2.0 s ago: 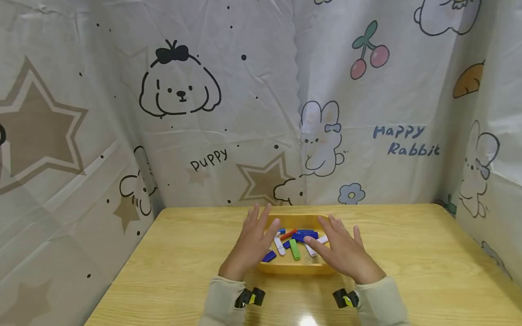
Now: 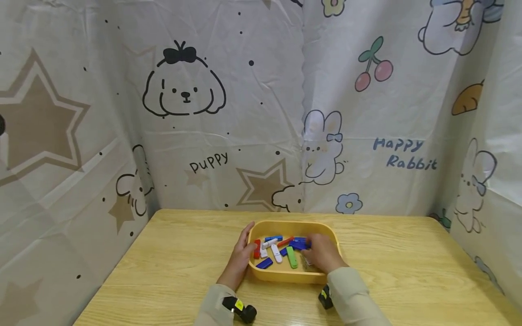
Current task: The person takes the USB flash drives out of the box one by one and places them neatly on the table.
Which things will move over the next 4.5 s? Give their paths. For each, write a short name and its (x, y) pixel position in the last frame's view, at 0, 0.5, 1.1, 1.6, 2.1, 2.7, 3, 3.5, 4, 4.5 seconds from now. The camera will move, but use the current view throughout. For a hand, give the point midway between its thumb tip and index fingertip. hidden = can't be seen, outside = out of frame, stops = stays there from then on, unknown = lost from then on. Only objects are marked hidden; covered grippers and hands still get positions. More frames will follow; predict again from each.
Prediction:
dark blue USB flash drive: (300, 243) (301, 242) (301, 242) (307, 241) (327, 288) (338, 313) (337, 314) stops
right hand: (296, 246) (296, 247) (297, 238) (307, 234) (318, 270) (325, 294) (325, 296) (323, 297) stops

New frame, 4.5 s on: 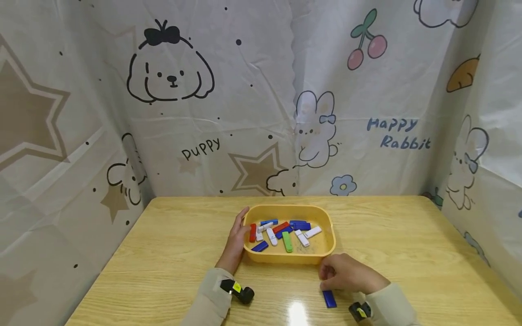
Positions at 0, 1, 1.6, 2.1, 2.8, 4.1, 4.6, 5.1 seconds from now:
green USB flash drive: (287, 242) (287, 242) (286, 239) (286, 236) (283, 230) (313, 262) (310, 285) (313, 293)
right hand: (313, 277) (285, 237) (279, 233) (277, 236) (273, 227) (301, 256) (299, 276) (305, 282)

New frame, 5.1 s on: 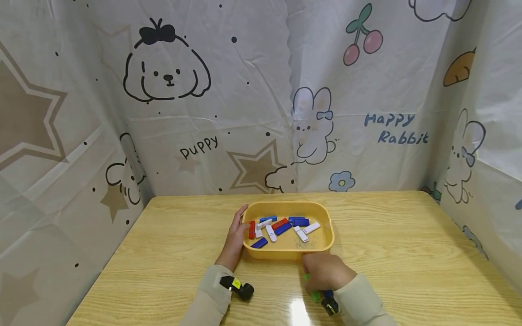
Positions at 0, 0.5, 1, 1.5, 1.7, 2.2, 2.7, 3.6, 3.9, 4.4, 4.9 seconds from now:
white USB flash drive: (301, 234) (301, 234) (301, 234) (301, 234) (301, 234) (301, 234) (301, 234) (300, 232) (299, 231) (297, 228) (298, 222)
right hand: (304, 278) (305, 278) (305, 278) (306, 277) (305, 277) (297, 255) (297, 231) (297, 237) (297, 237) (295, 231) (297, 223)

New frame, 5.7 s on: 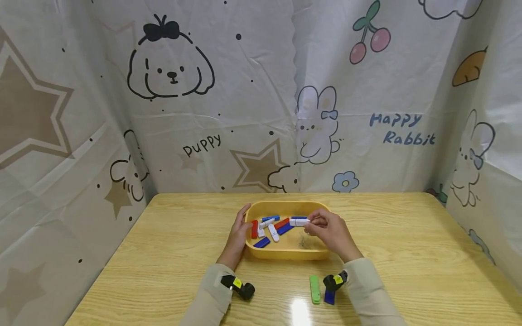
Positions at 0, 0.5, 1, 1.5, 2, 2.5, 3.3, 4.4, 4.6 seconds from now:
white USB flash drive: (299, 221) (302, 253) (304, 273) (302, 285) (303, 291) (300, 291) (302, 294) (300, 289) (300, 289)
right hand: (300, 222) (296, 243) (296, 259) (293, 272) (293, 275) (293, 277) (292, 276) (299, 226) (299, 228)

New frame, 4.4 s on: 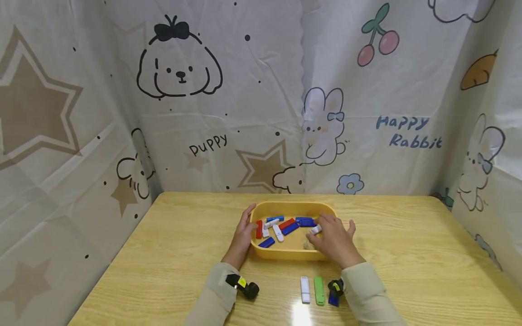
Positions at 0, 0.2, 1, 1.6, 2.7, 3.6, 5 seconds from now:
white USB flash drive: (316, 229) (315, 231) (315, 232) (314, 233) (290, 266) (292, 285) (291, 284)
right hand: (304, 227) (304, 229) (307, 237) (303, 234) (280, 267) (282, 285) (274, 282)

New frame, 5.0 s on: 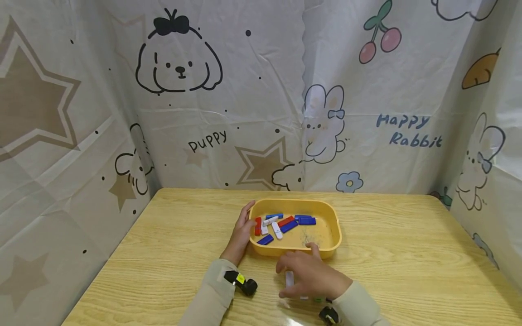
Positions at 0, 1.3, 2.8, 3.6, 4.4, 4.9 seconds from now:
dark blue USB flash drive: (307, 221) (306, 223) (308, 229) (310, 226) (307, 217) (297, 231)
right hand: (272, 279) (303, 221) (299, 226) (298, 224) (298, 216) (287, 226)

